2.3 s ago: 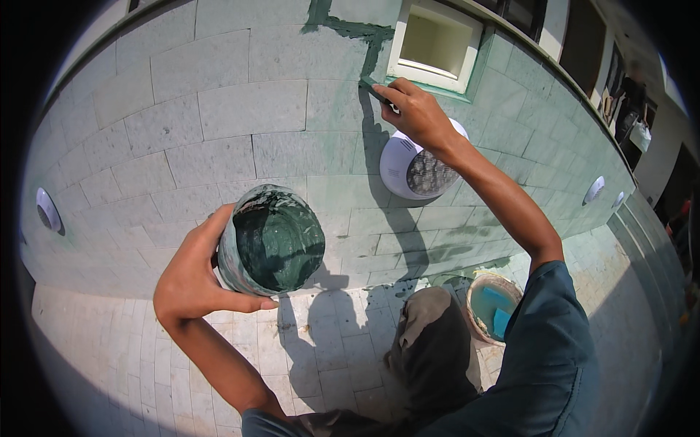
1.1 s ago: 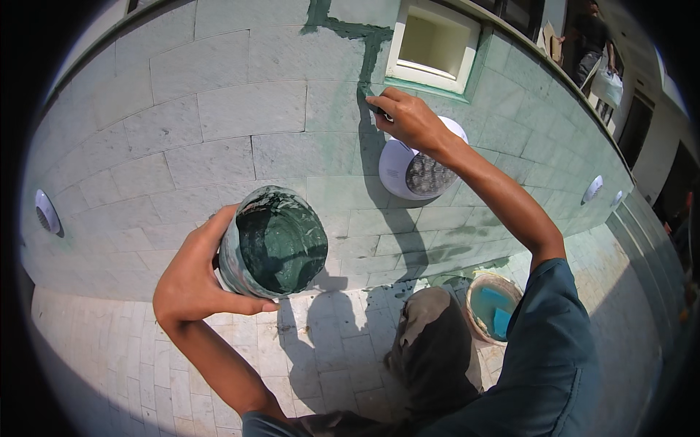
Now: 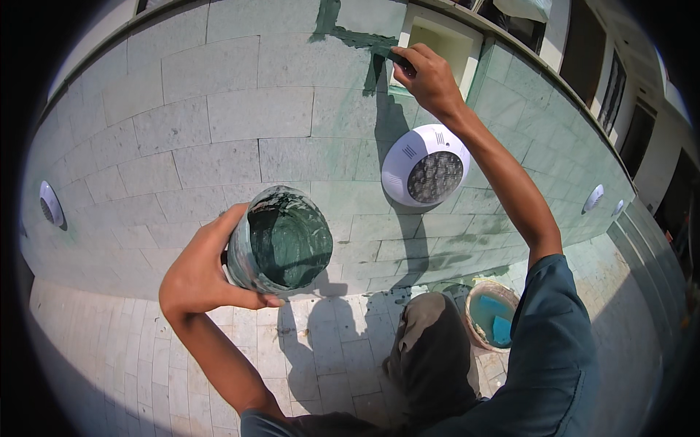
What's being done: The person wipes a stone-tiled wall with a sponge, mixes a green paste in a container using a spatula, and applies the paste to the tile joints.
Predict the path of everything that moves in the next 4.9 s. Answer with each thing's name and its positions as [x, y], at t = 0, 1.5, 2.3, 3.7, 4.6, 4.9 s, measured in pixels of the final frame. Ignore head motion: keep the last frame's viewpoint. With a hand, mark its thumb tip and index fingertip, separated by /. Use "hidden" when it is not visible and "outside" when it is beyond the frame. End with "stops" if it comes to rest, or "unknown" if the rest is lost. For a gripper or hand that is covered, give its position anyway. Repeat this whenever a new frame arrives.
small container of green paste: [280, 241] [268, 224] [324, 277] [319, 295] [308, 309] [309, 310]
green-coated flat spatula: [394, 58] [354, 170] [348, 268] [383, 195] [400, 114] [384, 111]
left hand: [274, 311]/[265, 215] [282, 261]/[260, 205] [337, 304]/[299, 248] [342, 317]/[294, 284] [332, 332]/[284, 297] [332, 332]/[284, 298]
right hand: [393, 72]/[390, 56] [366, 185]/[359, 168] [359, 274]/[349, 265] [405, 201]/[384, 195] [423, 139]/[403, 111] [407, 132]/[384, 110]

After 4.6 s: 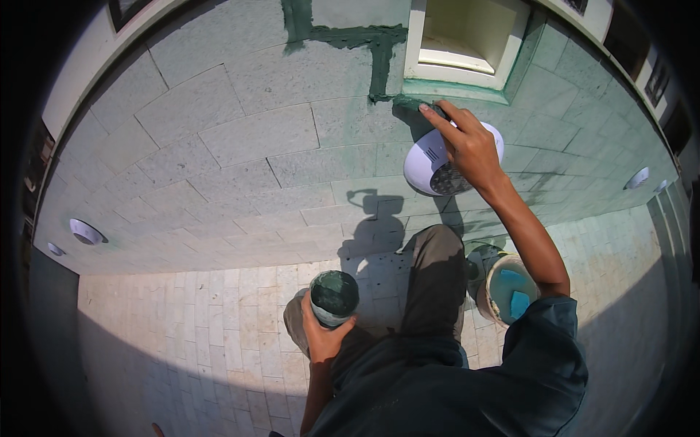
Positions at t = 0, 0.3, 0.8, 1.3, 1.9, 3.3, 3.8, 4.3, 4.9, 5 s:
small container of green paste: [334, 298] [335, 298] [332, 296] [328, 294] [271, 317] [291, 309] [294, 312] [299, 310] [306, 306] [307, 305]
green-coated flat spatula: [419, 107] [398, 108] [426, 106] [416, 119] [320, 124] [336, 120] [414, 113] [323, 118] [400, 118] [381, 118]
left hand: [354, 317]/[313, 289] [354, 317]/[314, 288] [353, 314]/[312, 287] [349, 314]/[312, 286] [298, 331]/[264, 308] [318, 325]/[282, 301] [322, 327]/[286, 305] [327, 325]/[290, 304] [332, 322]/[296, 300] [333, 322]/[298, 300]
right hand: [447, 134]/[421, 108] [427, 129]/[397, 110] [449, 133]/[426, 107] [417, 138]/[423, 119] [328, 134]/[338, 115] [326, 140]/[337, 117] [401, 126]/[416, 108] [312, 137]/[324, 113] [392, 132]/[406, 115] [368, 132]/[381, 113]

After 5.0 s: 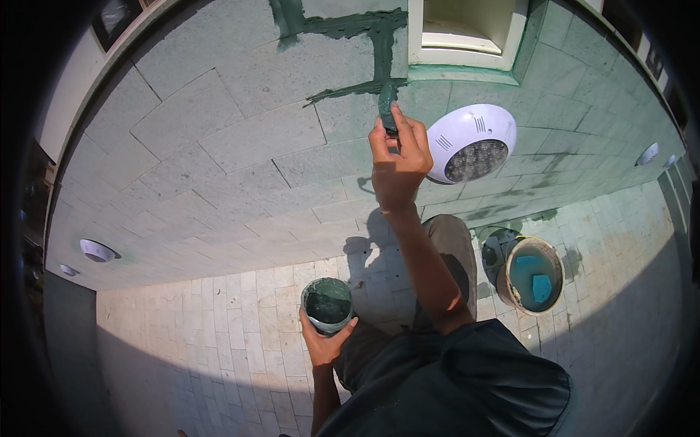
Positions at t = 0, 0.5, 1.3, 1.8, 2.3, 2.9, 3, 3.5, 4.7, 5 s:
green-coated flat spatula: [388, 109] [416, 110] [373, 116] [309, 120] [404, 107] [347, 112] [384, 102] [339, 119] [346, 117] [397, 116]
right hand: [376, 124]/[387, 104] [403, 128]/[415, 109] [365, 137]/[377, 112] [306, 144]/[313, 117] [395, 122]/[407, 102] [348, 129]/[357, 106] [382, 119]/[393, 98] [335, 138]/[339, 116] [345, 137]/[352, 114] [391, 131]/[401, 112]

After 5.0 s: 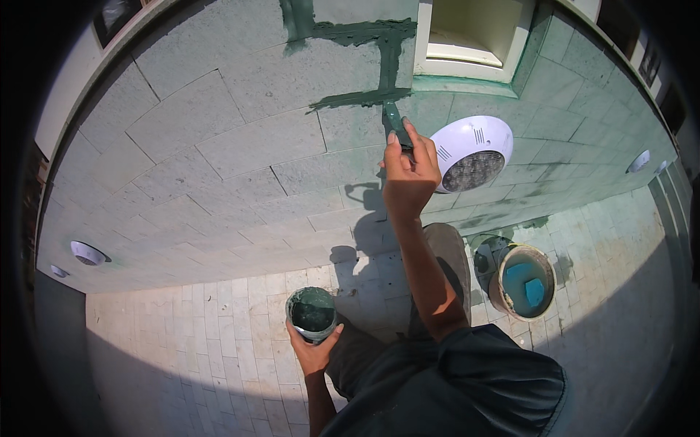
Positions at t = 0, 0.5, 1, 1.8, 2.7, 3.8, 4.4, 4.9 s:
green-coated flat spatula: [397, 126] [393, 123] [345, 119] [355, 120] [331, 127] [393, 116] [325, 137] [328, 158]
right hand: [390, 140]/[401, 122] [385, 140]/[394, 122] [333, 137]/[343, 112] [346, 138]/[356, 116] [326, 146]/[333, 123] [384, 133]/[394, 114] [330, 162]/[329, 135] [342, 171]/[331, 147]

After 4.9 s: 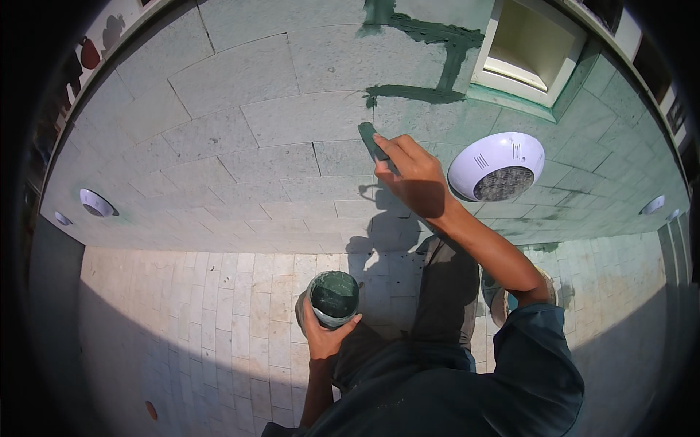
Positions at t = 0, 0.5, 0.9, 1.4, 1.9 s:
green-coated flat spatula: [374, 144] [398, 105] [391, 126] [385, 105] [382, 116]
right hand: [385, 160]/[380, 134] [409, 114]/[406, 101] [395, 137]/[395, 122] [397, 130]/[387, 104] [392, 146]/[377, 124]

